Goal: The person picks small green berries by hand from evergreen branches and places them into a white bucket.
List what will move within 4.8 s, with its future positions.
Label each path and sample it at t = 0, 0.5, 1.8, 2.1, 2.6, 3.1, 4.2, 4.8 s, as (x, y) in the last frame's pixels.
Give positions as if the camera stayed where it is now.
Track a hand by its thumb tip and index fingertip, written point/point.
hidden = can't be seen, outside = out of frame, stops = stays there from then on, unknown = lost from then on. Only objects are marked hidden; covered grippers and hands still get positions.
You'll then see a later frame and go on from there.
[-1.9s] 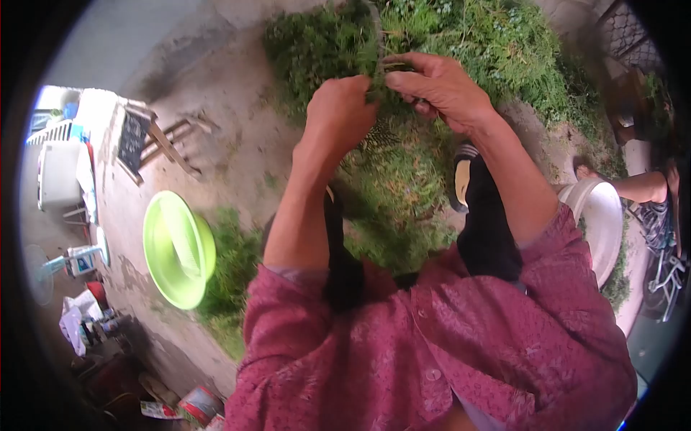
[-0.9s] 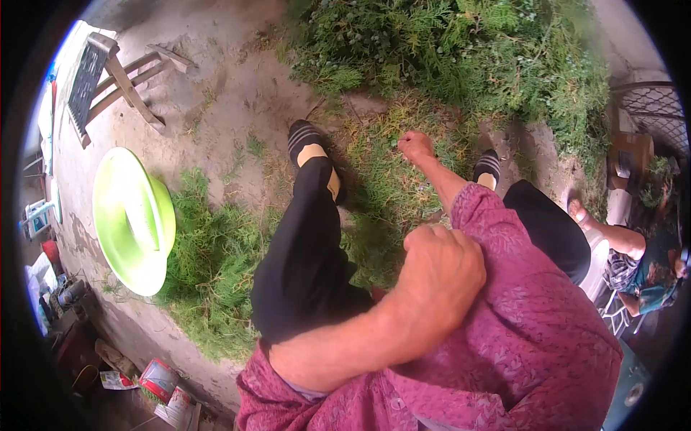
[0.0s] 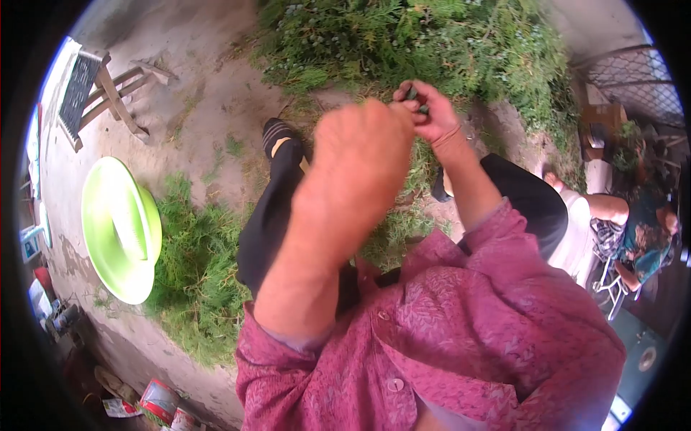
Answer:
bunch of small evergreen sprigs: hidden hidden hidden hidden hidden (266, 53) hidden (301, 92)
left hand: (400, 147)/(383, 131) (421, 134)/(406, 117) (274, 71)/(282, 38) (237, 60)/(251, 35) (243, 60)/(256, 37) (274, 68)/(278, 41) (353, 80)/(356, 47) (349, 90)/(349, 57)
right hand: (417, 83)/(408, 86) (573, 230)/(580, 232) (240, 56)/(232, 44) (232, 51)/(221, 45) (243, 49)/(241, 47) (273, 50)/(270, 46) (314, 95)/(308, 86) (302, 94)/(302, 89)

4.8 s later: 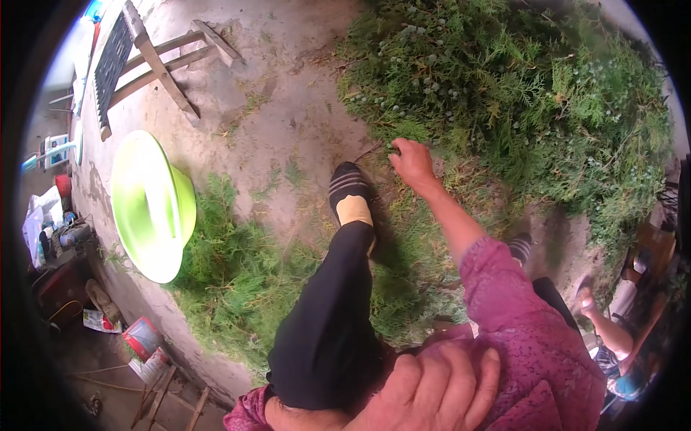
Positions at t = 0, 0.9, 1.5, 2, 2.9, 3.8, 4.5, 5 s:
bunch of small evergreen sprigs: (393, 150) (413, 165) (417, 146) (488, 240) (512, 268) (439, 206) (542, 394) (575, 382)
left hand: (463, 383)/(492, 352) (461, 388)/(488, 358) (468, 411)/(497, 386) (478, 385)/(485, 377) (433, 382)/(435, 371) (427, 372)/(441, 353) (524, 400)/(563, 369) (569, 380)/(575, 368)
right hand: (394, 154)/(395, 146) (405, 138)/(401, 136) (423, 159)/(431, 161) (499, 243)/(506, 246) (527, 252)/(526, 252) (443, 200)/(447, 197) (575, 391)/(564, 391) (603, 384)/(585, 383)

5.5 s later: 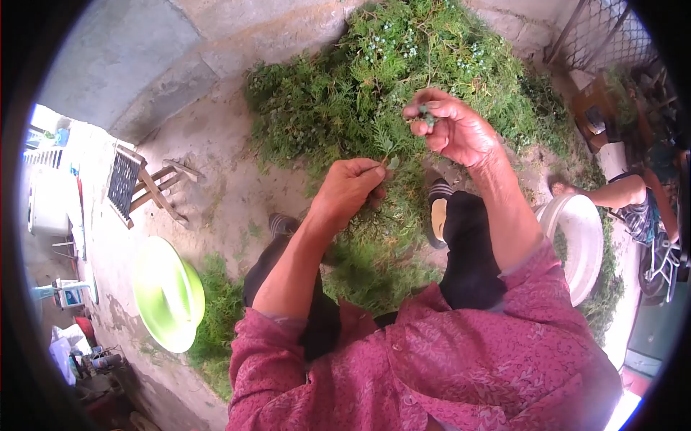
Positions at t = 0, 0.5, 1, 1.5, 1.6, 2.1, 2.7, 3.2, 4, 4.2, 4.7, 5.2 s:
bunch of small evergreen sprigs: (387, 167) (386, 161) (340, 124) (368, 145) (368, 144) (361, 133) (391, 163) (389, 168) (329, 170) (342, 159) (353, 149) (330, 137)
handful of green berries: (426, 114) (419, 124) (393, 141) (391, 151) (391, 150) hidden hidden hidden (410, 141) (413, 141) (420, 139) (428, 138)
left hand: (384, 171)/(388, 176) (382, 172)/(385, 178) (371, 149)/(366, 148) (380, 154)/(375, 153) (378, 152)/(376, 150) (372, 152)/(371, 153) (392, 181)/(389, 193) (387, 169)/(388, 186) (325, 125)/(335, 132) (331, 117)/(343, 122) (329, 112)/(344, 121) (308, 104)/(325, 114)
right hand: (431, 100)/(420, 96) (421, 85)/(396, 115) (413, 90)/(375, 127) (401, 106)/(379, 134) (404, 107)/(381, 133) (388, 150)/(382, 146) (384, 131)/(383, 141) (380, 142)/(382, 142) (412, 123)/(408, 129) (371, 169)/(378, 176) (365, 165)/(368, 167) (428, 107)/(417, 129)

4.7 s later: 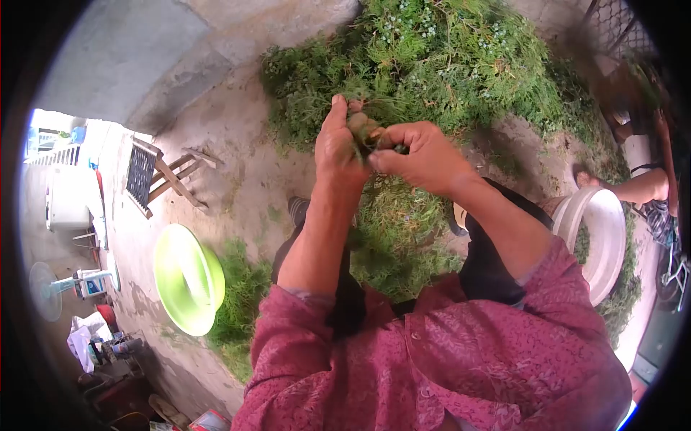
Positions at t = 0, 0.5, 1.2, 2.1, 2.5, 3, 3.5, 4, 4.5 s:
bunch of small evergreen sprigs: (364, 137) (337, 125) (389, 127) (394, 153) (392, 159) (400, 160) (405, 174) (416, 159) (406, 175)
left hand: (338, 98)/(354, 107) (313, 91)/(330, 101) (359, 119)/(370, 134) (378, 153)/(381, 151) (378, 152)/(378, 154) (387, 153)/(385, 156) (398, 173)/(390, 176) (394, 151)/(392, 159) (399, 165)/(395, 165)
right hand: (376, 154)/(380, 156) (443, 91)/(431, 116) (428, 106)/(427, 114) (396, 109)/(385, 140) (391, 129)/(383, 130) (403, 134)/(389, 136) (409, 153)/(399, 149) (418, 121)/(411, 124) (393, 132)/(400, 150)

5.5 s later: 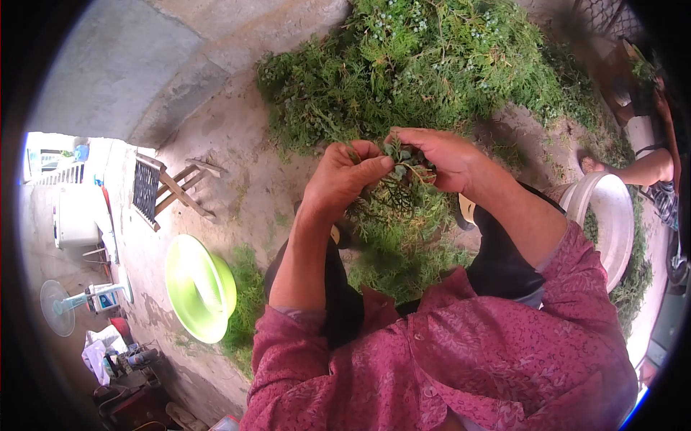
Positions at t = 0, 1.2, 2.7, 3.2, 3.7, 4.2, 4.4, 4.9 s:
bunch of small evergreen sprigs: (397, 172) (365, 161) (393, 159) (392, 162) (373, 139) (381, 145) (381, 142) (384, 153)
handful of green berries: hidden (423, 110) hidden hidden (457, 100) (417, 129) stops
left hand: (388, 162)/(384, 168) (353, 138)/(355, 144) (404, 128)/(402, 129) (400, 128)/(401, 129) (363, 130)/(362, 136) (366, 145)/(365, 150) (371, 148)/(369, 153) (369, 156)/(369, 156)
right hand: (392, 137)/(387, 140) (420, 91)/(413, 104) (398, 108)/(396, 126) (397, 111)/(393, 128) (453, 75)/(441, 76) (403, 105)/(395, 111) (405, 100)/(389, 104) (408, 116)/(396, 106)

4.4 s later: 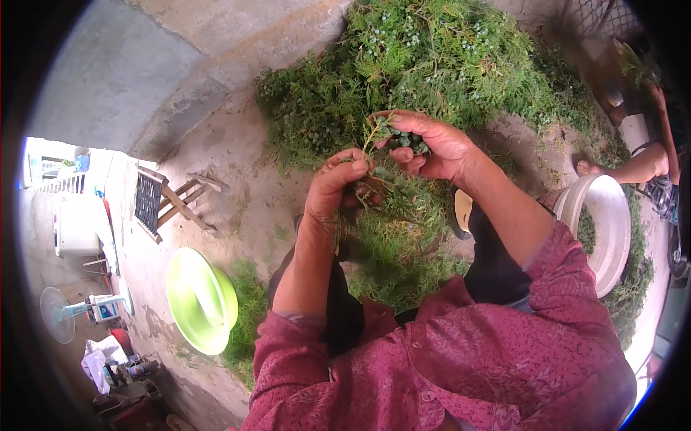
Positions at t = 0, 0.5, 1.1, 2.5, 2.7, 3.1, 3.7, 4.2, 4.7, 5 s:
bunch of small evergreen sprigs: (374, 156) (377, 166) (362, 241) (471, 286) (464, 282) (445, 268) (398, 262) (457, 270) (446, 270) (437, 271)
handful of green berries: (408, 142) (411, 143) hidden hidden hidden hidden (486, 261) (477, 261) (469, 261) (464, 261)
left hand: (363, 161)/(362, 166) (362, 169)/(362, 169) (363, 244)/(365, 248) (470, 302)/(458, 293) (461, 296)/(454, 292) (448, 289)/(441, 287) (410, 274)/(404, 270) (459, 268)/(449, 258) (448, 268)/(440, 254) (461, 271)/(448, 268)
right hand: (395, 115)/(381, 120) (398, 130)/(387, 121) (448, 151)/(445, 148) (496, 302)/(465, 293) (486, 299)/(463, 288) (454, 270)/(447, 262) (488, 247)/(478, 251) (478, 276)/(466, 276) (459, 288)/(462, 276) (449, 283)/(451, 269)

